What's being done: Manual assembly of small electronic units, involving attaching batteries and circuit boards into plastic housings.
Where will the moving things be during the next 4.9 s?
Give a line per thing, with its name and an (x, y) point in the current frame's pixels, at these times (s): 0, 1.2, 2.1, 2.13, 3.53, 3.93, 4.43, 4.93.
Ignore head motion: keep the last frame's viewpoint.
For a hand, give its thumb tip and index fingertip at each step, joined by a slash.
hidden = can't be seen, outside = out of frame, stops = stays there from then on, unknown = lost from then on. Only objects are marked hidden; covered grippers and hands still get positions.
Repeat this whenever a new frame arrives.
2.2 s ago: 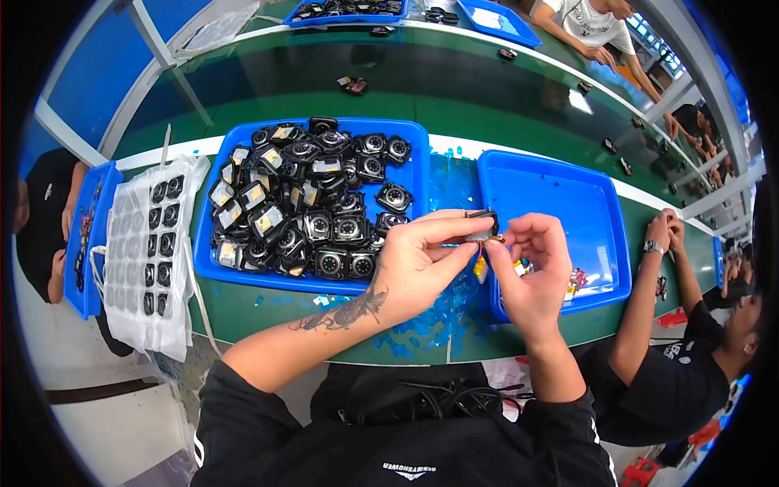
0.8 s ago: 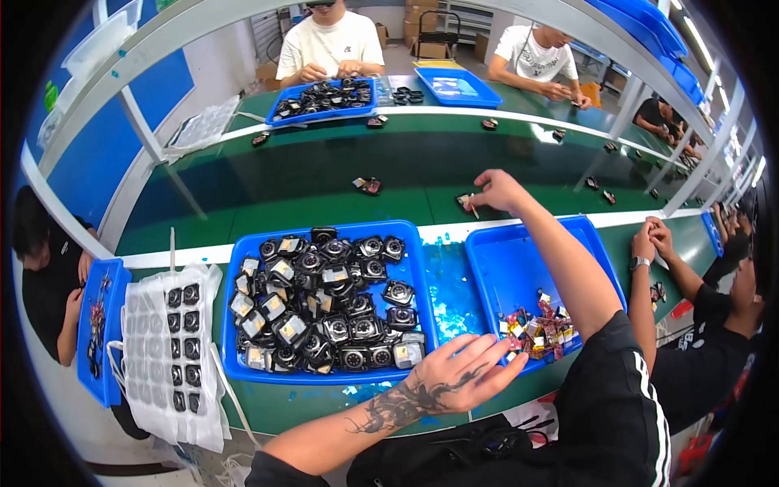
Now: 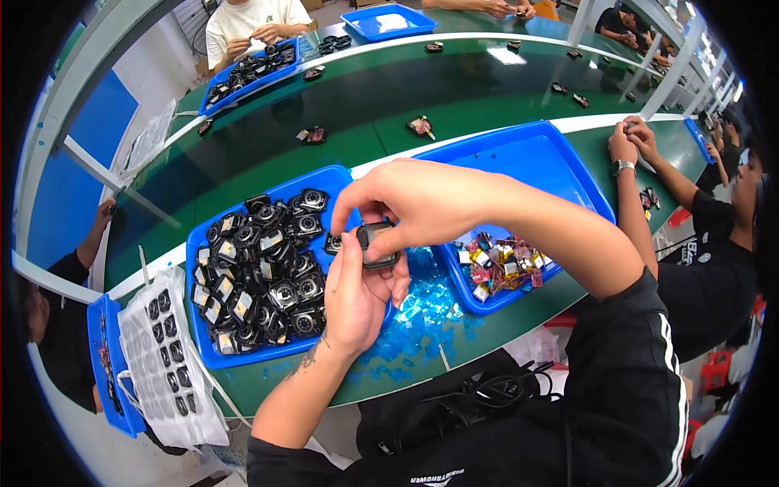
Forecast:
black watch housing: (377, 243) (400, 262) (393, 257) (393, 257) (383, 241) (388, 243) (401, 248) (383, 252)
red circuit board with battery: hidden (451, 276) (432, 280) (432, 280) (379, 277) (392, 280) (411, 285) (413, 277)
left hand: (339, 232)/(389, 229) (448, 285)/(448, 251) (441, 286)/(438, 274) (442, 286)/(439, 274) (410, 257)/(400, 212) (417, 262)/(417, 218) (420, 265)/(424, 223) (420, 271)/(431, 245)
right hand: (375, 257)/(356, 235) (462, 241)/(442, 234) (448, 272)/(452, 257) (449, 271)/(454, 256) (421, 251)/(418, 239) (425, 248)/(423, 240) (431, 251)/(451, 242) (453, 269)/(449, 253)

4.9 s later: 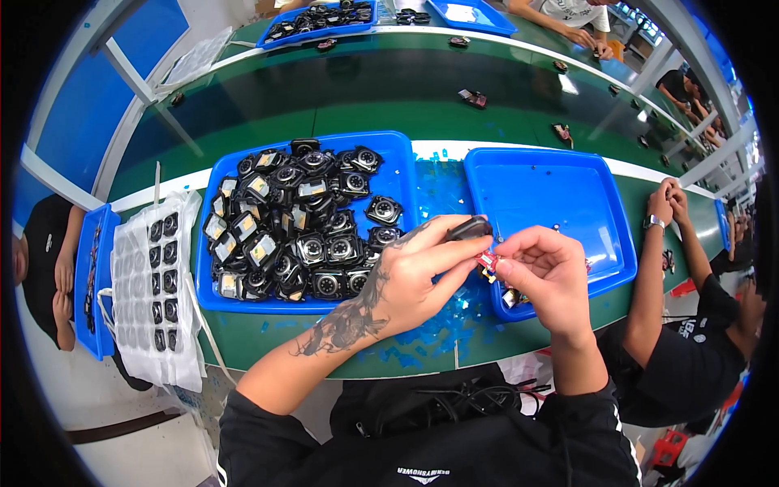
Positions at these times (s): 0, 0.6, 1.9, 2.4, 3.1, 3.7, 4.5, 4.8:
black watch housing: (469, 230) (471, 231) (475, 239) (471, 236) (462, 112) (514, 114) stops
red circuit board with battery: (488, 264) (484, 259) (479, 258) (478, 255) (458, 119) (518, 120) stops
black watch housing: (365, 159) (365, 159) (365, 159) (365, 159) (365, 159) (416, 181) (497, 221) (448, 213)
left hand: (467, 260)/(488, 238) (473, 267)/(483, 244) (476, 266)/(489, 214) (472, 254)/(475, 216) outside (255, 250)/(241, 191) (481, 246)/(475, 208) (457, 206)/(465, 200)
right hand: (500, 267)/(500, 251) (491, 253)/(503, 234) (491, 256)/(522, 250) (483, 251)/(499, 212) (462, 116)/(469, 105) (375, 204)/(366, 175) (516, 230)/(512, 205) (539, 231)/(547, 219)

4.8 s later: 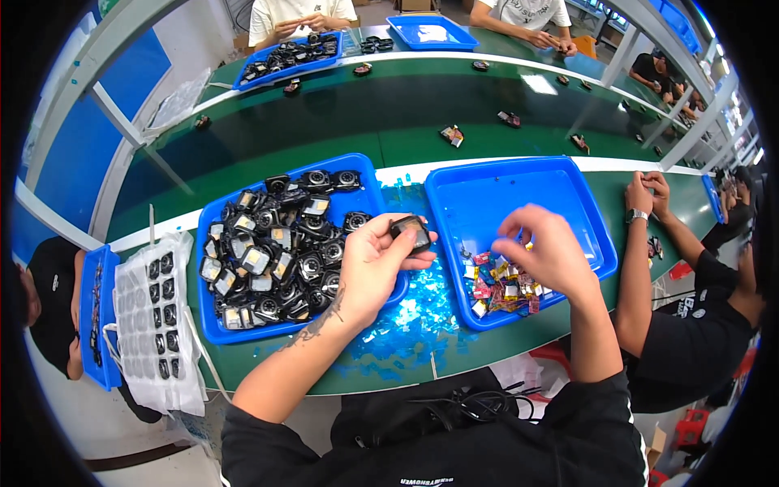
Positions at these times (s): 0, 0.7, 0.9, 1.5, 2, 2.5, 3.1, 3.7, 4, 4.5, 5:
black watch housing: (410, 235) (423, 247) (419, 251) (403, 251) (421, 234) (429, 239) (431, 240) (442, 251) (425, 232) (429, 251) (437, 256)
red circuit board with battery: hidden (467, 270) (457, 287) (422, 282) (422, 262) (429, 271) (429, 270) (443, 278) (433, 261) (449, 281) (443, 272)
left hand: (416, 227)/(425, 221) (462, 285)/(460, 263) (457, 281)/(455, 272) (439, 259)/(446, 264) (424, 257)/(426, 206) (431, 267)/(435, 214) (432, 270)/(435, 215) (434, 275)/(443, 225) (423, 257)/(435, 222) (440, 277)/(449, 263) (442, 275)/(453, 241)
right hand: (502, 241)/(510, 229) (482, 260)/(493, 255) (459, 267)/(470, 260) (455, 254)/(447, 242) (446, 256)/(448, 245) (448, 256)/(447, 247) (447, 257)/(447, 248) (455, 257)/(472, 247) (459, 264)/(465, 246) (467, 264)/(469, 259) (461, 268)/(475, 247)

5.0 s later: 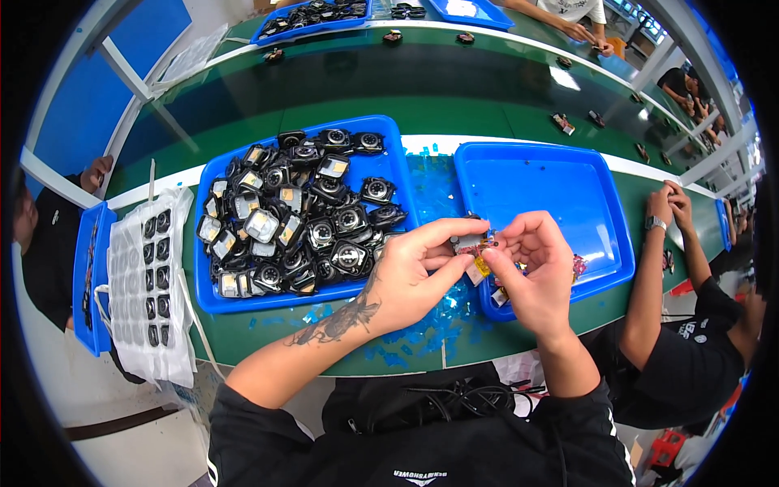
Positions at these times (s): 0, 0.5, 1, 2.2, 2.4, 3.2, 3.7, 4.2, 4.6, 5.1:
black watch housing: (472, 239) (476, 238) (441, 214) (490, 120) stops
red circuit board with battery: (478, 258) (478, 262) (455, 240) (495, 126) stops
black watch housing: (377, 190) (377, 190) (377, 190) (365, 170) (372, 174) (433, 235) (443, 227) (443, 237) stops
left hand: (466, 259)/(482, 222) (468, 260)/(488, 229) (453, 238)/(432, 172) (483, 306)/(503, 303) (485, 308)/(509, 302) (440, 218)/(444, 200) (484, 266)/(483, 239) (475, 267)/(472, 257) (475, 264)/(472, 258) (478, 270)/(476, 262)
right hand: (486, 253)/(504, 233) (488, 259)/(508, 241) (465, 224)/(473, 191) (368, 187)/(363, 157) (374, 192)/(369, 153) (505, 236)/(510, 226) (510, 239)/(511, 226) (489, 247)/(493, 239) (486, 249)/(493, 243) (482, 248)/(491, 239)

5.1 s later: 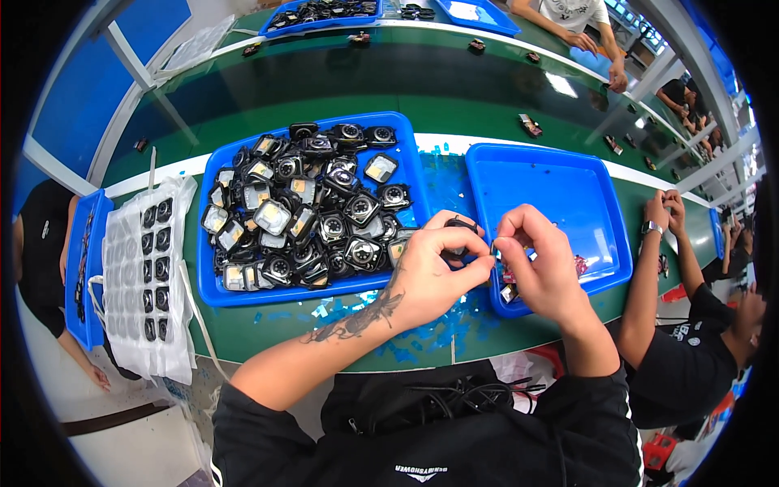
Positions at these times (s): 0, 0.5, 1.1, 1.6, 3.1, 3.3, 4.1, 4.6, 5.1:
black watch housing: (459, 235) (439, 226) (456, 204) (487, 213) (492, 225) (490, 234) (492, 257) (490, 232) (484, 232)
red circuit board with battery: (514, 259) (478, 245) (472, 256) (484, 245) (496, 262) (507, 252) (504, 240) stops
left hand: (489, 266)/(487, 259) (471, 233)/(469, 230) (447, 214)/(446, 173) (472, 234)/(482, 199) (475, 254)/(497, 234) (485, 257)/(494, 245) (492, 256)/(495, 256) (486, 254)/(496, 215) (480, 248)/(466, 186)
right hand: (494, 246)/(502, 237) (503, 218)/(495, 204) (488, 242)/(483, 228) (487, 231)/(491, 223) (507, 251)/(508, 243) (508, 256)/(512, 243) (514, 247)/(524, 209) (506, 248)/(524, 208) (494, 248)/(514, 198)

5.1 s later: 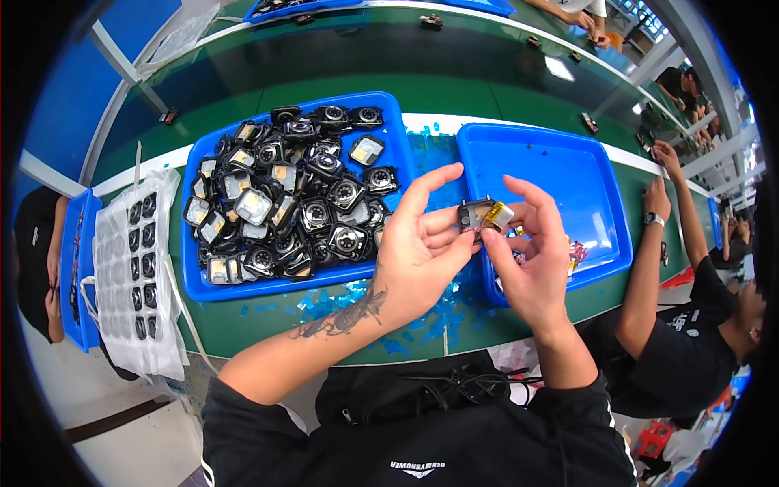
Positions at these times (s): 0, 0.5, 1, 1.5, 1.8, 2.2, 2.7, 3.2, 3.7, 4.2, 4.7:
black watch housing: (476, 215) (459, 90) (474, 92) (498, 95) (519, 100) stops
red circuit board with battery: (495, 219) (462, 79) (478, 82) (502, 89) (523, 95) stops
black watch housing: (366, 150) (366, 150) (366, 150) (425, 87) (476, 199) (456, 215) (456, 207) (453, 205) (464, 223) (438, 216) (460, 195)
red circuit board with battery: hidden hidden hidden hidden hidden (521, 232) (521, 212) (527, 207) (506, 260) (473, 253) (487, 256)
left hand: (472, 233)/(456, 166) (493, 267)/(488, 202) (504, 328)/(531, 316) (472, 248)/(449, 257) (471, 221)/(461, 167) (455, 212)/(455, 187) (484, 247)/(489, 226) (488, 253)/(487, 227) (490, 261)/(489, 249) (468, 234)/(470, 229) (458, 214)/(459, 161)
right hand: (488, 232)/(509, 179) (467, 99)/(472, 72) (427, 102)/(425, 80) (435, 105)/(442, 101) (482, 222)/(486, 208) (517, 239)/(517, 224) (547, 217)/(558, 213) (541, 222)/(553, 216) (503, 244)/(515, 239) (495, 215)/(488, 204) (512, 224)/(514, 208)

